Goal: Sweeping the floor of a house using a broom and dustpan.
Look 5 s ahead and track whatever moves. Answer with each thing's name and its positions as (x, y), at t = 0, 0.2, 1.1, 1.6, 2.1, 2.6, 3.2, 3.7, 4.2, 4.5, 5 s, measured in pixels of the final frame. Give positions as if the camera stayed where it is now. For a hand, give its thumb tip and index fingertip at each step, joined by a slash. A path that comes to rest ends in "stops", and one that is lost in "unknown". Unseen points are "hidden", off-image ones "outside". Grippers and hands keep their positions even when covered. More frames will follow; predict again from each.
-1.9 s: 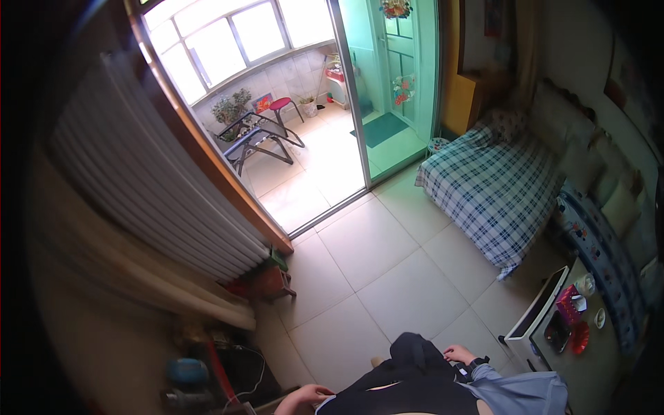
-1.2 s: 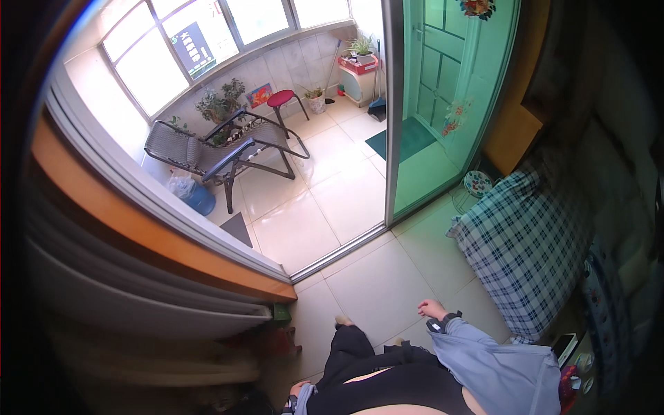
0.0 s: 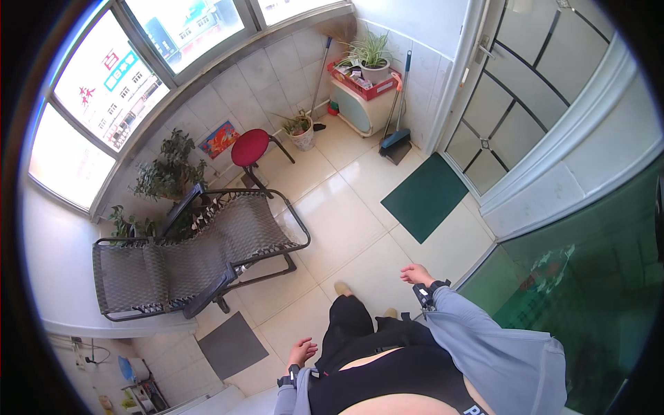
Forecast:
floor squeegee with metal pole and blue grip: (319, 87) (319, 87) (319, 87) (319, 87) (319, 87) (319, 87) (319, 87) (321, 86) (321, 91) (320, 78) (329, 71)
left hand: (309, 343)/(311, 339) (296, 289)/(300, 288) (292, 191)/(295, 192) (275, 164)/(277, 164) (290, 174)/(292, 175) (277, 160)/(279, 161) (274, 156)/(276, 158) (289, 165)/(291, 167) (297, 136)/(299, 139) (297, 131)/(298, 133) (294, 132)/(296, 134)
right hand: (405, 274)/(402, 272) (418, 250)/(415, 249) (370, 111)/(369, 113) (345, 101)/(343, 103) (334, 94)/(333, 96) (342, 97)/(340, 99) (339, 95)/(339, 97) (329, 48)/(329, 49) (328, 51)/(328, 53) (319, 52)/(318, 52) (329, 45)/(329, 46)

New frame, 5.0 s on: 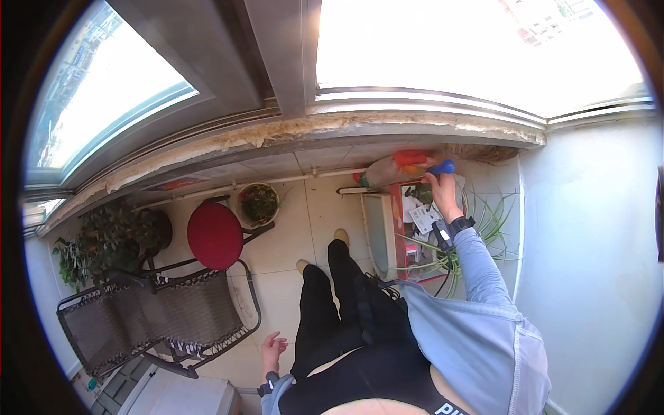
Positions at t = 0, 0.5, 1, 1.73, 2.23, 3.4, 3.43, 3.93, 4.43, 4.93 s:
blue broom with grey handle: (432, 376) (432, 376) (432, 376) (442, 317) (438, 345) (326, 351) (324, 343) (330, 246) (337, 225) (311, 225)
grey long-handled dustpan: (419, 309) (419, 309) (419, 309) (413, 299) (415, 312) (303, 329) (302, 327) (294, 296) (294, 283) (289, 279)
left hand: (278, 340)/(279, 334) (277, 340)/(279, 334) (257, 323)/(260, 318) (306, 342)/(308, 335) (355, 365)/(358, 359) (310, 356)/(307, 340) (309, 355)/(305, 339) (300, 333)/(292, 319) (300, 325)/(293, 313) (297, 324)/(289, 310)
right hand: (429, 176)/(430, 174) (438, 172)/(442, 170) (406, 281)/(404, 275) (447, 308)/(434, 300) (423, 331)/(420, 326) (337, 338)/(337, 339) (337, 334)/(338, 333) (351, 261)/(350, 252) (364, 244)/(365, 235) (335, 242)/(334, 232)

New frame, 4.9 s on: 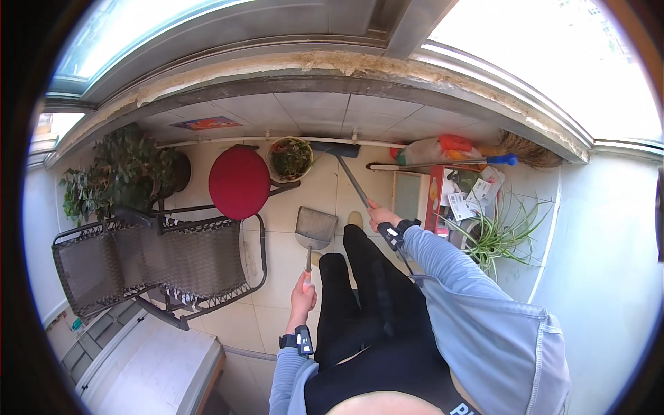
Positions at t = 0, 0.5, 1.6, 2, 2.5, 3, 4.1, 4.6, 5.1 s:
blue broom with grey handle: (355, 184) (364, 184) (376, 228) (369, 252) (331, 289) (361, 238) (349, 325) (367, 267) (343, 340)
grey long-handled dustpan: (313, 239) (312, 240) (310, 254) (306, 268) (302, 273) (300, 282) (318, 324) (322, 328) (323, 334)
left hand: (313, 288)/(306, 273) (310, 289)/(303, 274) (306, 294)/(300, 280) (300, 295)/(298, 282) (304, 292)/(303, 279) (299, 328)/(293, 316) (320, 347)/(316, 338) (328, 363)/(323, 355) (331, 362)/(325, 354)
right hand: (369, 209)/(369, 200) (376, 214)/(377, 204) (397, 267)/(398, 254) (393, 283)/(394, 271) (352, 307)/(352, 295) (377, 264)/(380, 249) (379, 329)/(378, 316) (383, 281)/(383, 271) (365, 345)/(363, 331)

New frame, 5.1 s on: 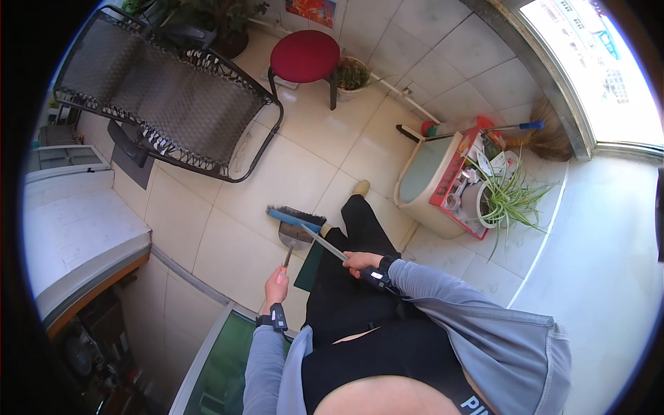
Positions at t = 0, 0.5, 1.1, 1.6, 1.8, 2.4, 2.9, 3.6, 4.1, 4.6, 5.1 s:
blue broom with grey handle: (324, 243) (372, 169) (339, 166) (288, 190) (242, 225) (238, 284) (176, 276) (129, 252) (125, 303) (128, 326) (137, 350)
grey long-handled dustpan: (294, 240) (293, 238) (275, 235) (257, 294) (265, 306) (261, 309) (234, 309) (165, 315) (152, 335) (154, 351) (162, 359)
left hand: (286, 279)/(283, 267) (288, 284)/(287, 273) (272, 294)/(272, 293) (281, 332)/(281, 330) (286, 333)/(285, 331) (288, 329)/(287, 325) (256, 332)/(257, 329) (188, 337)/(186, 335) (169, 350)/(169, 349) (160, 359)/(162, 358) (167, 366)/(168, 365)
right hand: (345, 264)/(345, 251) (391, 201)/(390, 191) (369, 176)/(368, 173) (312, 195)/(309, 183) (265, 221)/(261, 209) (250, 274)/(245, 266) (182, 261)/(187, 254) (132, 246)/(131, 245) (121, 294)/(124, 291) (128, 323)/(126, 321) (136, 348)/(135, 348)

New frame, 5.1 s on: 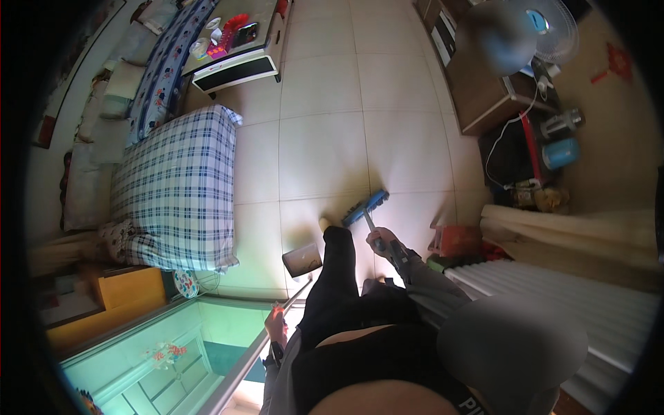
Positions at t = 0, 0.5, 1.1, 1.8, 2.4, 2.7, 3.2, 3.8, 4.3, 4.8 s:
blue broom with grey handle: (370, 223) (343, 148) (348, 72) (359, 64) (381, 64) (397, 72) (367, 27) (374, 18) (337, 24) (350, 1)
grey long-handled dustpan: (306, 270) (285, 213) (297, 156) (310, 129) (294, 90) (294, 71) (303, 69) (328, 65) (330, 56) (334, 39)
left hand: (281, 313)/(282, 308) (256, 261)/(259, 258) (276, 209)/(271, 211) (290, 169)/(290, 171) (266, 116)/(268, 115) (264, 96)/(265, 95) (276, 87)/(276, 88) (317, 78)/(317, 80) (325, 68)/(326, 73) (357, 39)/(357, 43)
right hand: (372, 230)/(375, 231) (342, 145)/(346, 148) (353, 79)/(356, 79) (380, 70)/(381, 70) (395, 75)/(397, 79) (394, 76)/(393, 80) (372, 33)/(374, 34) (383, 24)/(384, 23) (352, 24)/(352, 25) (365, 1)/(367, 0)

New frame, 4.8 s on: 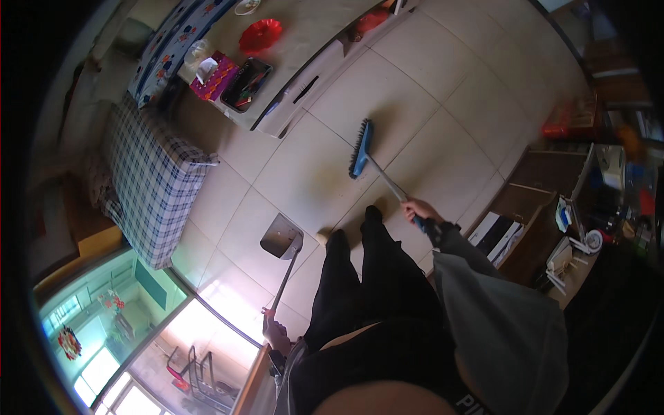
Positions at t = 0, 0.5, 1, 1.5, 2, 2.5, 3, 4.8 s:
blue broom with grey handle: (386, 178) (355, 230) (403, 186) (376, 237) (474, 131) (414, 133) (472, 93) (508, 90)
grey long-handled dustpan: (289, 244) (305, 263) (313, 278) (325, 268) (358, 234) (369, 179) (363, 126) (412, 120)
left hand: (272, 314)/(271, 312) (291, 325)/(291, 322) (302, 332)/(303, 330) (313, 327)/(314, 325) (340, 307)/(340, 304) (341, 245)/(337, 243) (337, 187)/(334, 186) (404, 173)/(395, 176)
right hand: (401, 204)/(405, 204) (379, 243)/(379, 241) (414, 210)/(418, 212) (402, 244)/(397, 242) (490, 152)/(490, 151) (435, 150)/(435, 150) (489, 114)/(488, 115) (523, 109)/(522, 108)

